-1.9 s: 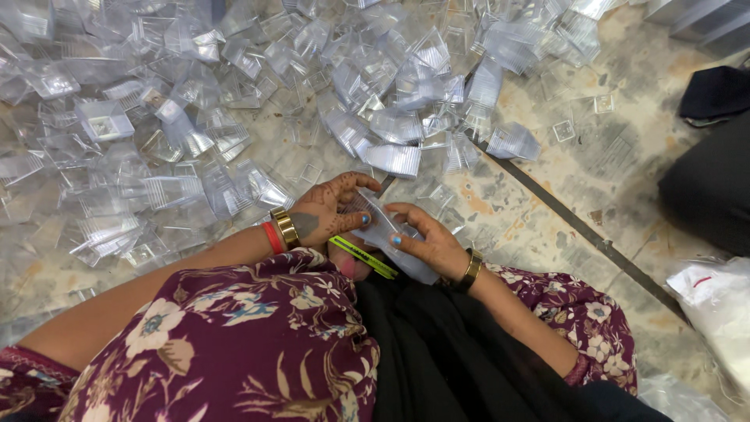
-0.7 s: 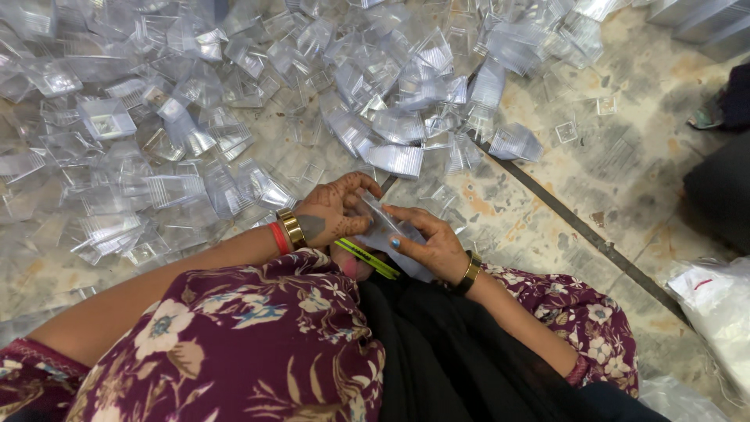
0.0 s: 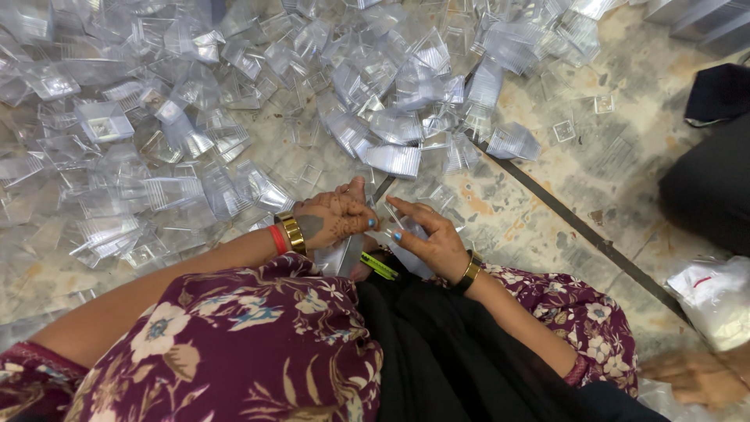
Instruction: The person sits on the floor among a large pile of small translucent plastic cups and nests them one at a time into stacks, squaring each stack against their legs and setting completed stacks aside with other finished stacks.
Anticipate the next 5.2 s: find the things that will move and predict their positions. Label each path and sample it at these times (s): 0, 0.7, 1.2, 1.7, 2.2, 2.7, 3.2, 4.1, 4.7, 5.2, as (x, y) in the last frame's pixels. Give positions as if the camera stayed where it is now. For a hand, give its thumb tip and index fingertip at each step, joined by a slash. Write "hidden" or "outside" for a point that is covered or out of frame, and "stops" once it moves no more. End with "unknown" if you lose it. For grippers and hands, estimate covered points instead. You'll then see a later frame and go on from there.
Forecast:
stack of translucent plastic cups: (410, 250) (398, 256) (386, 254) (408, 257) (418, 247) (443, 228) (529, 271) (458, 254) (398, 240) (439, 246)
left hand: (371, 224)/(376, 223) (352, 180)/(350, 180) (355, 187)/(361, 184) (379, 216)/(374, 216) (308, 145)/(304, 117) (314, 170)/(312, 163) (361, 224)/(365, 216) (345, 222)/(353, 214) (373, 210)/(385, 203) (419, 273)/(417, 149)
right hand: (396, 237)/(391, 206) (386, 248)/(388, 213) (391, 239)/(377, 217) (398, 225)/(384, 219) (414, 206)/(400, 213) (453, 182)/(432, 187) (507, 264)/(524, 245) (469, 222)/(494, 211) (377, 218)/(386, 165) (534, 189)/(462, 164)

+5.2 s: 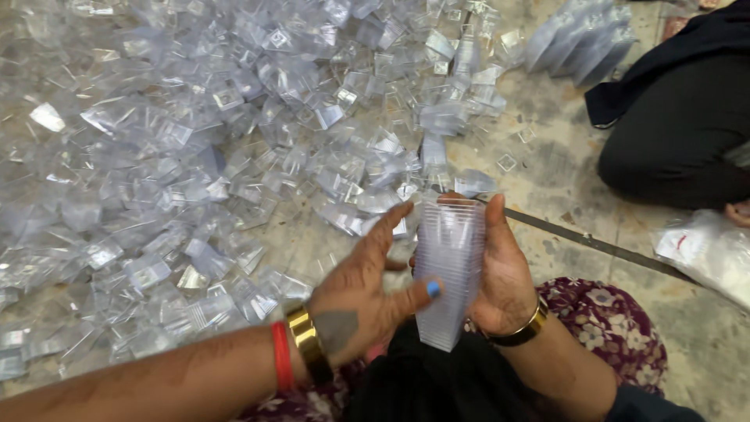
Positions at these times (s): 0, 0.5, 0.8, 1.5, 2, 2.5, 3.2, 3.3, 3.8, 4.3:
stack of translucent plastic cups: (448, 270) (442, 288) (434, 281) (435, 268) (396, 274) (429, 285) (384, 210) (380, 212) (376, 236) (407, 276)
neon green utility knife: (378, 309) (378, 309) (378, 309) (378, 309) (378, 309) (378, 309) (378, 309) (367, 313) (412, 306) (486, 229)
left hand: (438, 292)/(405, 201) (435, 330)/(402, 222) (437, 316)/(406, 215) (430, 319)/(407, 212) (372, 228)/(352, 205) (396, 267)/(386, 198) (364, 164)/(370, 150) (356, 161)/(362, 153) (367, 189)/(361, 160) (417, 325)/(419, 227)
right hand: (502, 203)/(443, 203) (533, 248)/(462, 213) (490, 288)/(474, 209) (465, 301)/(490, 225) (434, 323)/(437, 224) (451, 332)/(469, 222) (396, 277)/(399, 255) (384, 304)/(384, 292) (390, 277)/(391, 272) (472, 262)/(454, 255)

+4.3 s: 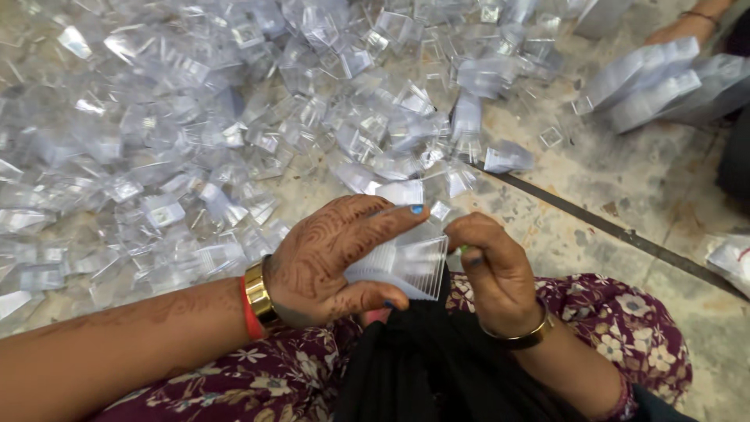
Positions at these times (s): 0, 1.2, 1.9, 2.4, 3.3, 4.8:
stack of translucent plastic cups: (396, 260) (437, 260) (434, 258) (392, 231) (424, 236) (389, 215)
neon green utility knife: (462, 250) hidden hidden (540, 271) (545, 299) (572, 283)
left hand: (399, 312)/(417, 210) (438, 327)/(486, 252) (432, 325)/(478, 243) (374, 171)/(403, 144) (417, 279)/(406, 146) (391, 261)/(376, 136)
right hand: (473, 251)/(456, 239) (456, 310)/(456, 249) (449, 308)/(460, 239) (452, 285)/(453, 256) (438, 315)/(470, 232) (532, 248)/(553, 205)

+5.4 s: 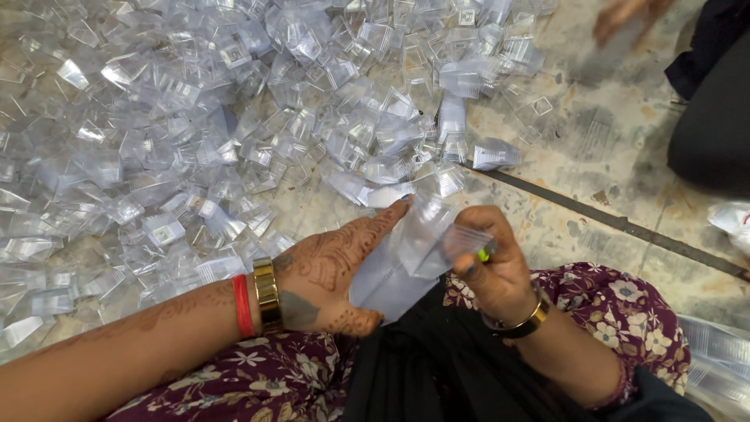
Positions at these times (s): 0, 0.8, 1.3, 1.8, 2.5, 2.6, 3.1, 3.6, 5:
stack of translucent plastic cups: (404, 264) (407, 229) (399, 224) (412, 263) (419, 269) (419, 269) (417, 268) (411, 248) (373, 276)
neon green utility knife: (485, 251) (442, 279) (460, 261) (472, 246) (475, 241) (475, 241) (469, 244) hidden (466, 247)
left hand: (375, 323)/(401, 196) (382, 259)/(358, 135) (405, 285)/(391, 159) (403, 313)/(436, 222) (404, 321)/(446, 229) (404, 321)/(444, 229) (404, 317)/(444, 230) (405, 296)/(434, 208) (367, 231)/(398, 221)
right hand: (460, 267)/(460, 231) (411, 309)/(412, 231) (426, 276)/(429, 226) (461, 314)/(456, 231) (460, 335)/(461, 229) (459, 334)/(462, 227) (447, 319)/(458, 233) (445, 287)/(447, 237) (446, 264)/(430, 231)

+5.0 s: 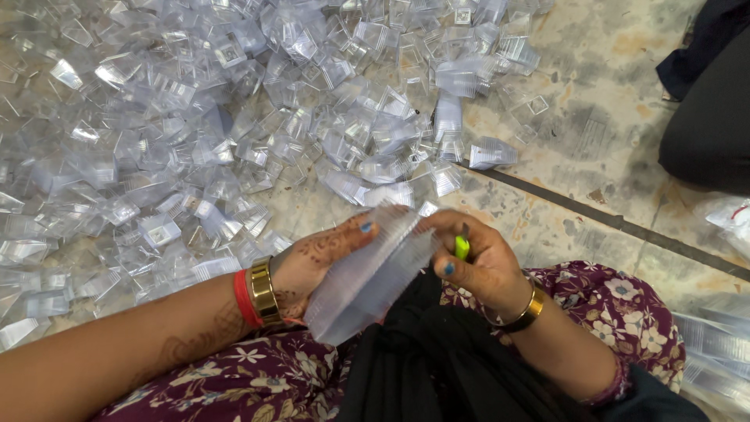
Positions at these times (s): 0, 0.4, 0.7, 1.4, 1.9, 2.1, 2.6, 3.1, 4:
stack of translucent plastic cups: (369, 275) (368, 279) (368, 273) (368, 254) (379, 222) (399, 217) (409, 220) (404, 219) (390, 218)
neon green utility knife: (462, 246) (457, 253) (493, 216) (472, 232) (428, 262) (444, 260) (470, 252) (472, 258) (453, 259)
left hand: (363, 230)/(395, 220) (367, 241)/(391, 228) (362, 239)/(383, 224) (374, 221)/(380, 192) (370, 207)/(354, 148) (369, 211)/(356, 148) (385, 246)/(360, 152) (381, 245)/(363, 151) (379, 249)/(357, 158)
right hand: (442, 263)/(426, 230) (432, 270)/(425, 267) (455, 230)/(457, 225) (459, 219)/(451, 216) (400, 275)/(401, 214) (428, 266)/(417, 208) (453, 268)/(435, 202) (438, 274)/(442, 202) (405, 285)/(429, 208)

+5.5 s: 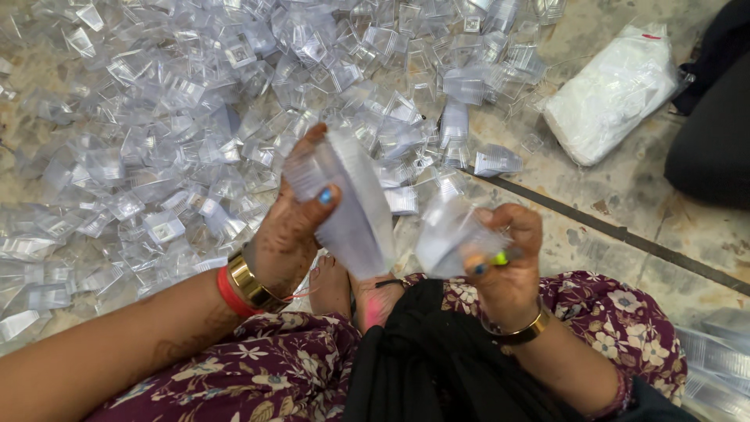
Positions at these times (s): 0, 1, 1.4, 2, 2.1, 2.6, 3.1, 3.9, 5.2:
stack of translucent plastic cups: (346, 205) (406, 233) (392, 261) (356, 210) (353, 210) (340, 212) (352, 231) (376, 251) (393, 227)
neon green utility knife: (499, 258) (460, 263) (452, 279) (428, 249) (415, 252) (491, 246) (446, 241) (426, 284) (452, 275)
left hand: (344, 204)/(323, 128) (375, 239)/(359, 159) (369, 222)/(400, 200) (336, 178)/(359, 173) (335, 174)/(352, 167) (335, 178)/(330, 180) (339, 193)/(357, 198) (373, 233)/(388, 208) (383, 245)/(386, 177)
right hand: (477, 260)/(485, 220) (428, 275)/(437, 206) (412, 282)/(424, 226) (405, 251)/(407, 243) (408, 252)/(409, 246) (425, 241)/(428, 221) (432, 225)/(420, 209) (423, 224)/(404, 232) (424, 291)/(432, 224)

